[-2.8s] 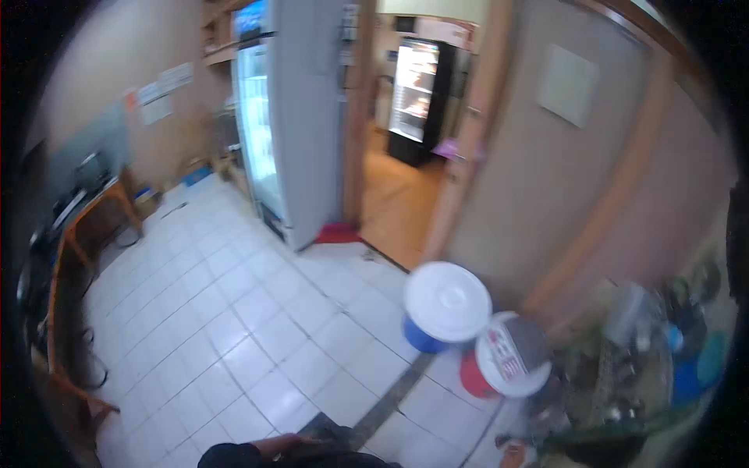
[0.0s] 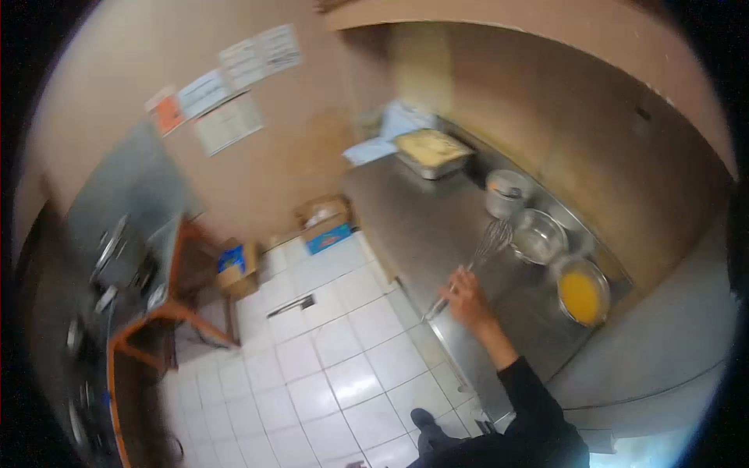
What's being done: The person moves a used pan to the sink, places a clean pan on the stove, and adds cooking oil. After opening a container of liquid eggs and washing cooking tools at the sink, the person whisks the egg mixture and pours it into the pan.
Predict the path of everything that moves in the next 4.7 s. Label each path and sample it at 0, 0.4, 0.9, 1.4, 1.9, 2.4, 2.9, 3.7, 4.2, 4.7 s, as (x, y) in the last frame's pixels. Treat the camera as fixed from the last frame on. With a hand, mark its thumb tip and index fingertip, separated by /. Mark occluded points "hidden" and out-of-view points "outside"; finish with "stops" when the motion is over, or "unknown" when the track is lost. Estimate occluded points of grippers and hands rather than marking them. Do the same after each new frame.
metal balloon whisk: (470, 268) outside hidden hidden hidden hidden hidden hidden hidden hidden
left hand: outside/(362, 465) outside unknown
right hand: (434, 317)/(425, 313) outside unknown

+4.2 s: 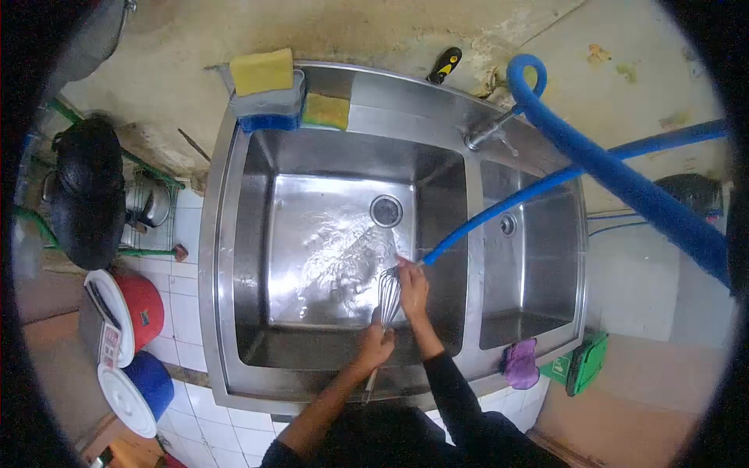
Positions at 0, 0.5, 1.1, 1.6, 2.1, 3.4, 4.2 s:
metal balloon whisk: (384, 324) (385, 325) (390, 325) (385, 319) (394, 297) (387, 328) (387, 326)
left hand: (388, 327)/(379, 304) (391, 340)/(385, 314) (397, 337)/(389, 307) (388, 335)/(383, 325) (391, 326)/(386, 301) (395, 331)/(392, 330) (389, 322)/(396, 330)
right hand: (401, 271)/(398, 264) (402, 290)/(404, 280) (408, 289)/(410, 277) (408, 284)/(408, 276) (401, 298)/(400, 291) (415, 270)/(411, 269) (408, 283)/(403, 279)

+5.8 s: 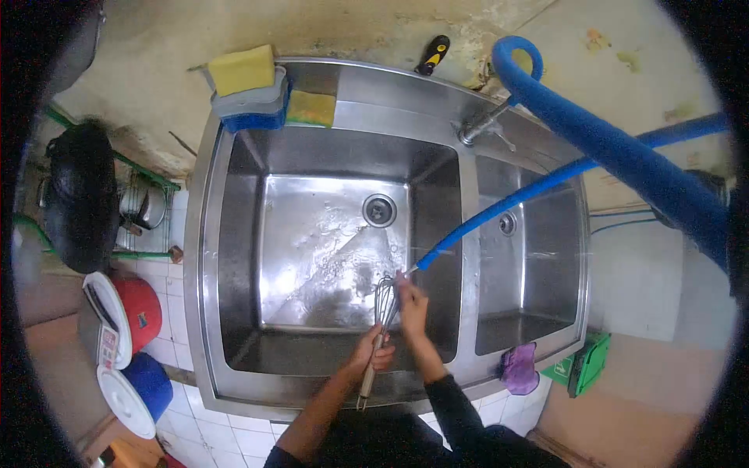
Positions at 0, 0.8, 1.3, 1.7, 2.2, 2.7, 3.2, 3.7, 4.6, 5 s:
metal balloon whisk: (379, 335) (370, 316) (365, 317) (354, 305) (361, 314) (358, 303) (365, 287) (352, 271) (317, 277) (371, 270)
steel wool scrubber: hidden (416, 292) (406, 271) (404, 276) (394, 281) (381, 296) (378, 279) (370, 293) (310, 103) (310, 103)
left hand: (377, 321)/(388, 337) (376, 310)/(375, 328) (371, 320)/(355, 323) (370, 312)/(354, 309) (371, 319)/(358, 320) (365, 310)/(356, 307) (358, 278)/(365, 287) (356, 255)/(362, 273) (339, 281)/(323, 264) (392, 277)/(369, 256)
right hand: (402, 286)/(398, 278) (427, 282)/(412, 283) (400, 262)/(404, 266) (396, 278)/(393, 274) (389, 276)/(392, 272) (379, 280)/(383, 273) (373, 271)/(381, 257) (369, 285)/(363, 292) (312, 135)/(318, 105) (412, 262)/(403, 270)

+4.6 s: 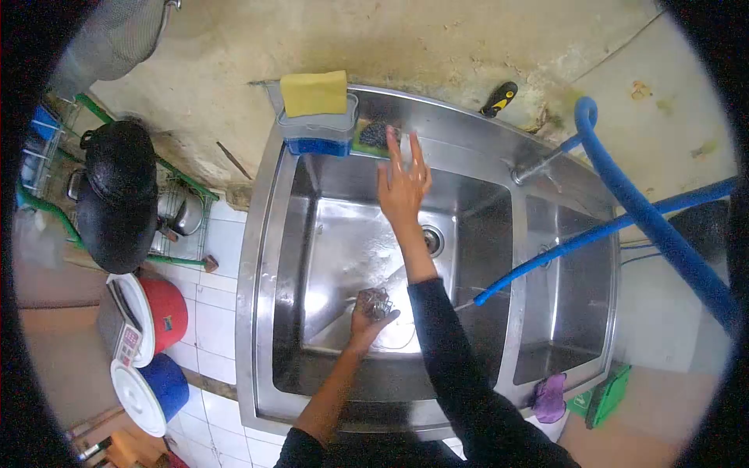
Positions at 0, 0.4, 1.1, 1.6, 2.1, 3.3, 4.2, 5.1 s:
metal balloon whisk: (374, 307) (429, 303) (416, 327) (416, 341) hidden outside hidden hidden
left hand: (397, 311)/(381, 294) (449, 310)/(428, 290) (453, 310)/(444, 300) (428, 317)/(415, 306) (303, 328)/(321, 304) outside unknown
right hand: (387, 170)/(397, 141) (465, 297)/(456, 303) (461, 307)/(462, 302) (433, 345)/(443, 311) (450, 344)/(453, 337) outside unknown

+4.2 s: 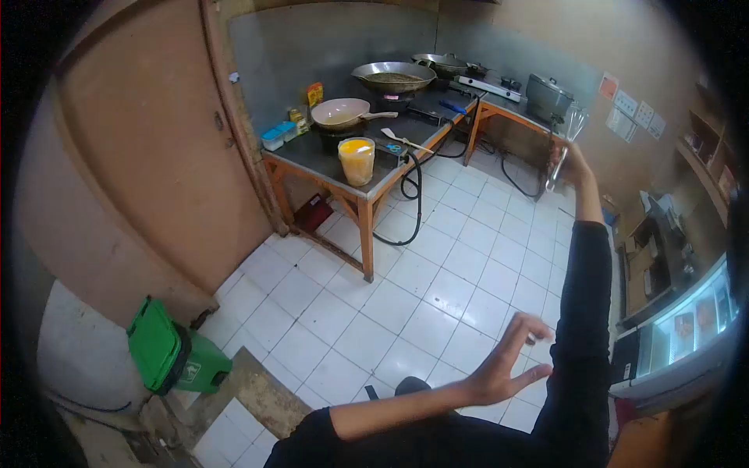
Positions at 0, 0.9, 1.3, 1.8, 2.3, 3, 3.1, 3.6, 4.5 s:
metal balloon whisk: (563, 150) (368, 114) (351, 121) (344, 115) (343, 122) (338, 120) (335, 119) stops
left hand: (554, 354)/(549, 347) (335, 148)/(339, 151) (340, 134)/(346, 138) (348, 141)/(348, 144) (350, 145)/(350, 150) stops
right hand: (555, 144)/(555, 149) (376, 111)/(374, 111) (346, 114)/(349, 120) (338, 113)/(342, 116) (335, 121)/(336, 124) (333, 118)/(334, 121) (332, 116)/(333, 118) stops

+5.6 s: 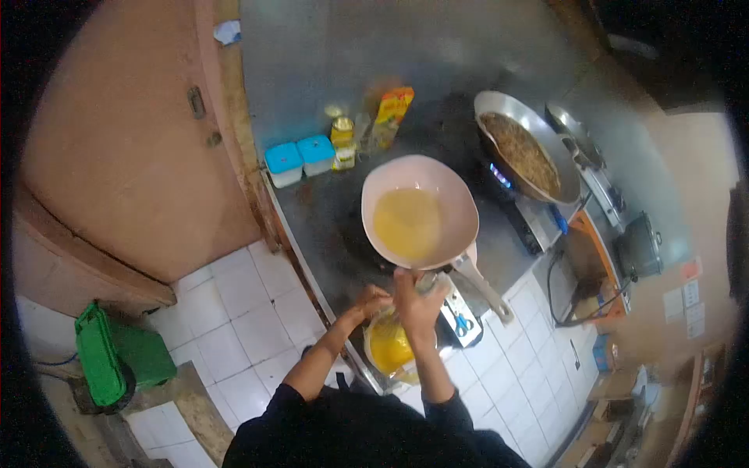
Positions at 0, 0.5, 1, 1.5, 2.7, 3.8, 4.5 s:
metal balloon whisk: (410, 316) (409, 309) (395, 314) (416, 321) (449, 343) (467, 357) (517, 285)
clear plastic jug of liquid eggs: (399, 344) (399, 344) (399, 344) (399, 344) (395, 348) (399, 347) (397, 309)
left hand: (392, 301)/(388, 298) (388, 298)/(383, 297) (383, 301)/(376, 305) (380, 302)/(371, 311) (355, 316)/(360, 334) (370, 320)/(363, 334) (327, 275)/(324, 289)
right hand: (387, 280)/(389, 292) (385, 282)/(389, 291) (373, 298)/(376, 297) (391, 298)/(389, 291) (532, 331)/(527, 348) (544, 346)/(537, 363) (607, 248)/(602, 276)

